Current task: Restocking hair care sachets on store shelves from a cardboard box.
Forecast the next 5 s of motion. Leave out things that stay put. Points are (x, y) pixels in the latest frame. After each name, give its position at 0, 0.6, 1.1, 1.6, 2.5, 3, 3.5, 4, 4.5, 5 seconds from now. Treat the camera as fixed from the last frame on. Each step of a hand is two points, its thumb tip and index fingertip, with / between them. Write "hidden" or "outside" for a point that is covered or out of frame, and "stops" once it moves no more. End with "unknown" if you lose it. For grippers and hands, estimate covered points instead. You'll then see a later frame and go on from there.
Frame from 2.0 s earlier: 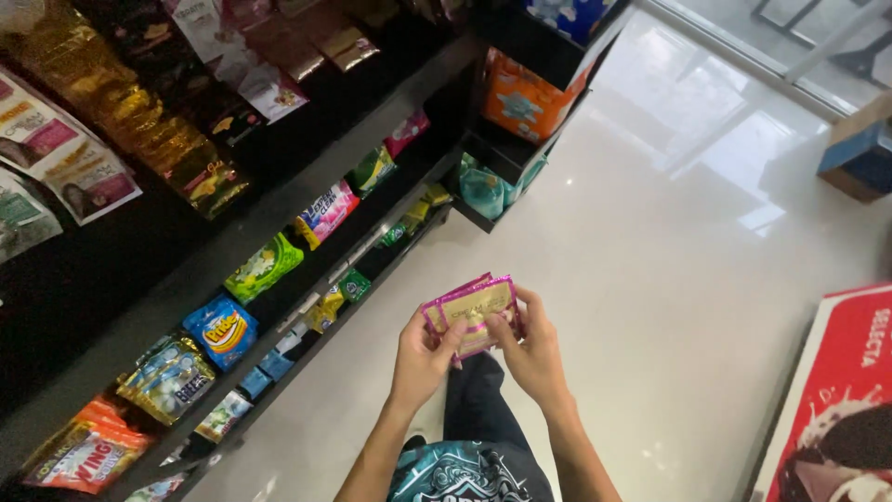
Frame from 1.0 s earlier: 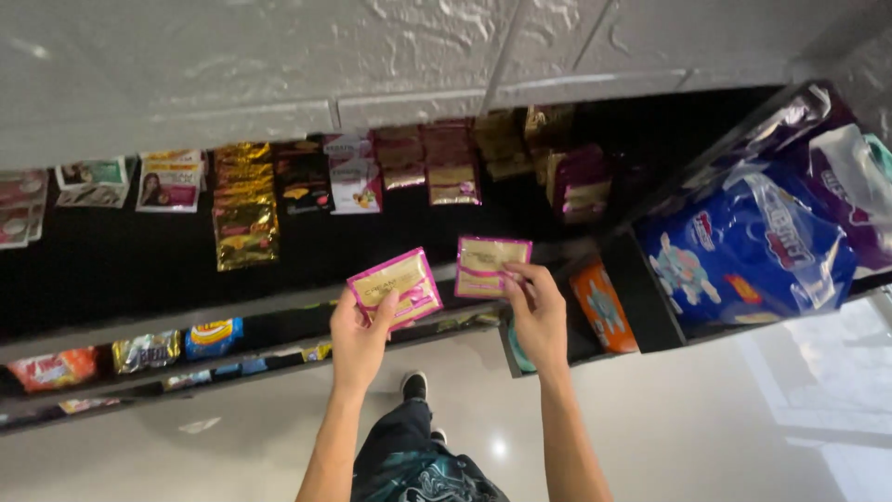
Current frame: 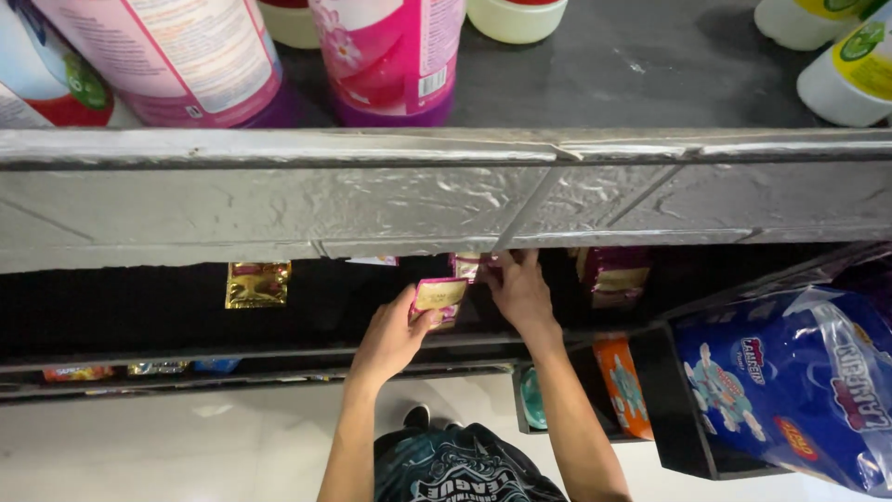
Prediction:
pink and gold sachet: (440, 300) (472, 267) (484, 266) (484, 264) (494, 271) stops
left hand: (437, 312)/(426, 298) (455, 274)/(434, 248) (469, 280)/(456, 240) (487, 276)/(470, 242) (588, 295)/(582, 281) (608, 288)/(595, 251) (626, 309)/(629, 299) (601, 305)/(613, 284) (595, 307)/(608, 273) (621, 322)/(635, 289)
right hand: (488, 280)/(491, 251) (504, 282)/(505, 245) (496, 304)/(501, 258) (502, 301)/(498, 256) (609, 328)/(624, 305) (629, 346)/(636, 330) (636, 360)/(644, 347) (633, 360)/(640, 344) (626, 356)/(630, 340) (625, 359)/(631, 345)

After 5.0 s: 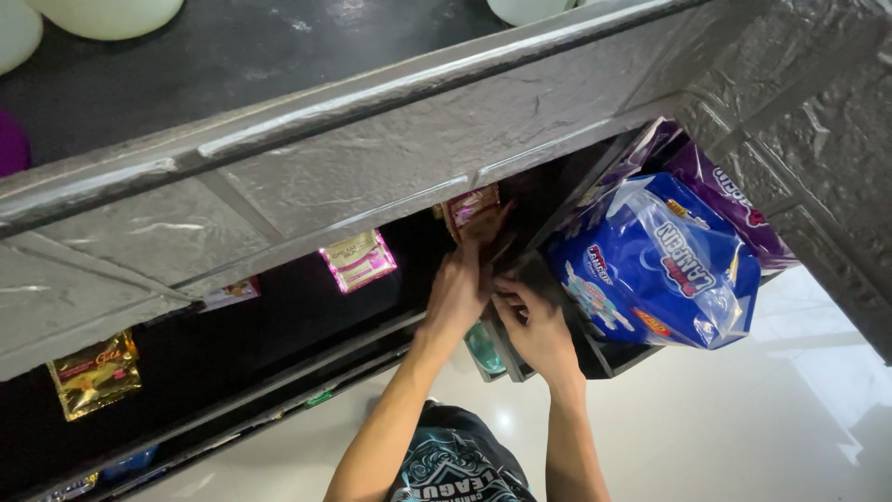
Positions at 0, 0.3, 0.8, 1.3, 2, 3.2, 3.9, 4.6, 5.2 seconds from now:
stack of pink and gold sachets: (475, 215) (481, 215) (483, 218) (483, 216) (487, 236) (290, 321) (275, 321) (290, 312) (285, 313)
left hand: (485, 266)/(484, 230) (482, 246)/(440, 190) (482, 256)/(475, 215) (471, 258)/(468, 220) (473, 250)/(477, 224) (280, 327)/(265, 309) (339, 281)/(317, 253) (296, 332)/(267, 298) (269, 332)/(251, 313)
right hand: (496, 300)/(499, 283) (497, 299)/(502, 282) (495, 302)/(499, 284) (494, 306)/(498, 290) (494, 307)/(498, 291) (345, 328)/(341, 281) (380, 269)/(381, 243) (363, 310)/(361, 278) (305, 342)/(298, 263)

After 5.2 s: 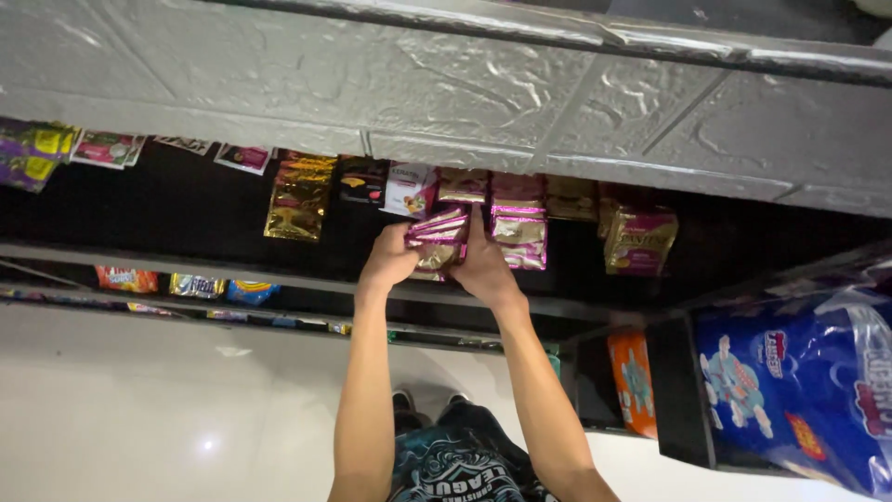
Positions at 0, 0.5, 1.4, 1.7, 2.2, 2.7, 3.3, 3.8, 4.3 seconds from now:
stack of pink and gold sachets: (438, 241) (506, 265) (523, 253) (524, 247) (522, 244) (521, 244) (523, 250) (521, 239) (528, 238)
left hand: (427, 247)/(420, 226) (492, 257)/(489, 248) (495, 263)/(494, 249) (517, 254)/(496, 217) (519, 257)/(491, 213) (522, 233)/(493, 193) (521, 218)/(494, 192) (508, 254)/(486, 226) (515, 262)/(489, 223)
right hand: (451, 269)/(480, 205) (502, 278)/(530, 250) (532, 270)/(567, 222) (535, 251)/(574, 222) (538, 251)/(567, 217) (537, 237)/(554, 220) (540, 228)/(562, 206) (532, 256)/(556, 232) (540, 268)/(562, 236)

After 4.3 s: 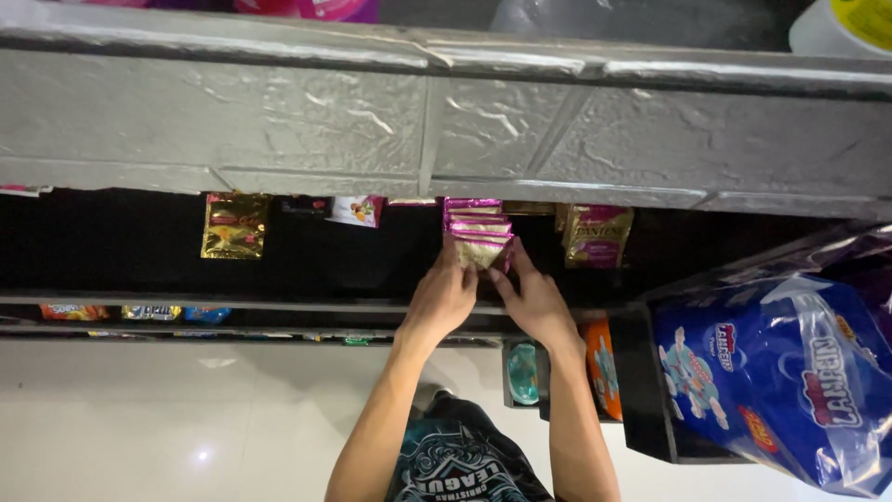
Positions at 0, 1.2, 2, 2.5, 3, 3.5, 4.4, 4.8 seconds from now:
stack of pink and gold sachets: (479, 243) (476, 242) (472, 253) (469, 261) (355, 315) hidden hidden hidden
left hand: (471, 268)/(442, 227) (467, 251)/(445, 218) (471, 234)/(435, 201) (454, 225)/(429, 204) (191, 378)/(200, 339) outside outside outside
right hand: (496, 272)/(518, 236) (488, 262)/(512, 225) (491, 248)/(519, 214) (498, 232)/(509, 209) (217, 385)/(209, 340) outside outside outside

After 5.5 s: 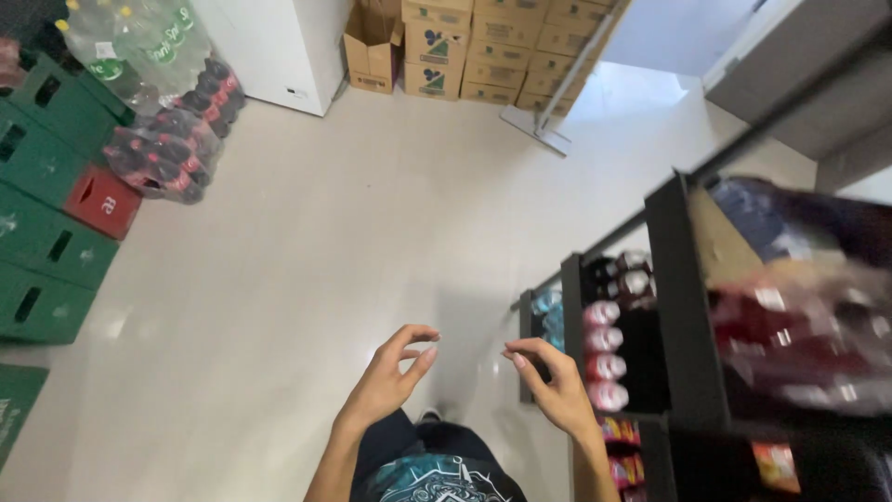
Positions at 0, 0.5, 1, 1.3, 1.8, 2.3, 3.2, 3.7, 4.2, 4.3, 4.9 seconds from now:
left hand: (434, 350)/(436, 333) (388, 28)/(416, 30) outside outside outside outside outside outside outside outside outside
right hand: (518, 357)/(510, 346) outside/(500, 4) outside outside outside outside outside outside outside outside outside

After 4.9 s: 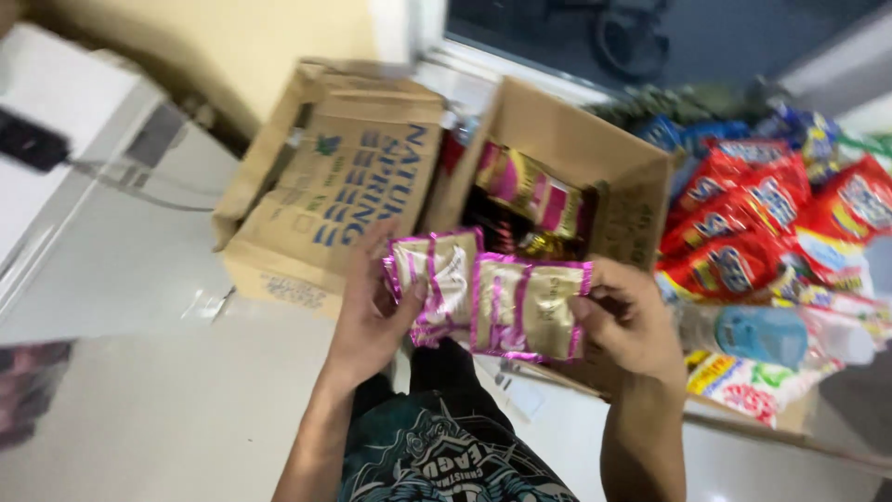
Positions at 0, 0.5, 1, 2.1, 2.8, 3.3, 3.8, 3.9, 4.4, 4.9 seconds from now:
bunch of pink and gold Cream Silk sachets: (485, 297) (130, 498) outside outside outside hidden hidden hidden hidden hidden
left hand: (420, 282)/(387, 220) outside/(67, 494) outside outside outside unknown
right hand: (577, 303)/(567, 293) (154, 443)/(167, 440) outside outside outside unknown

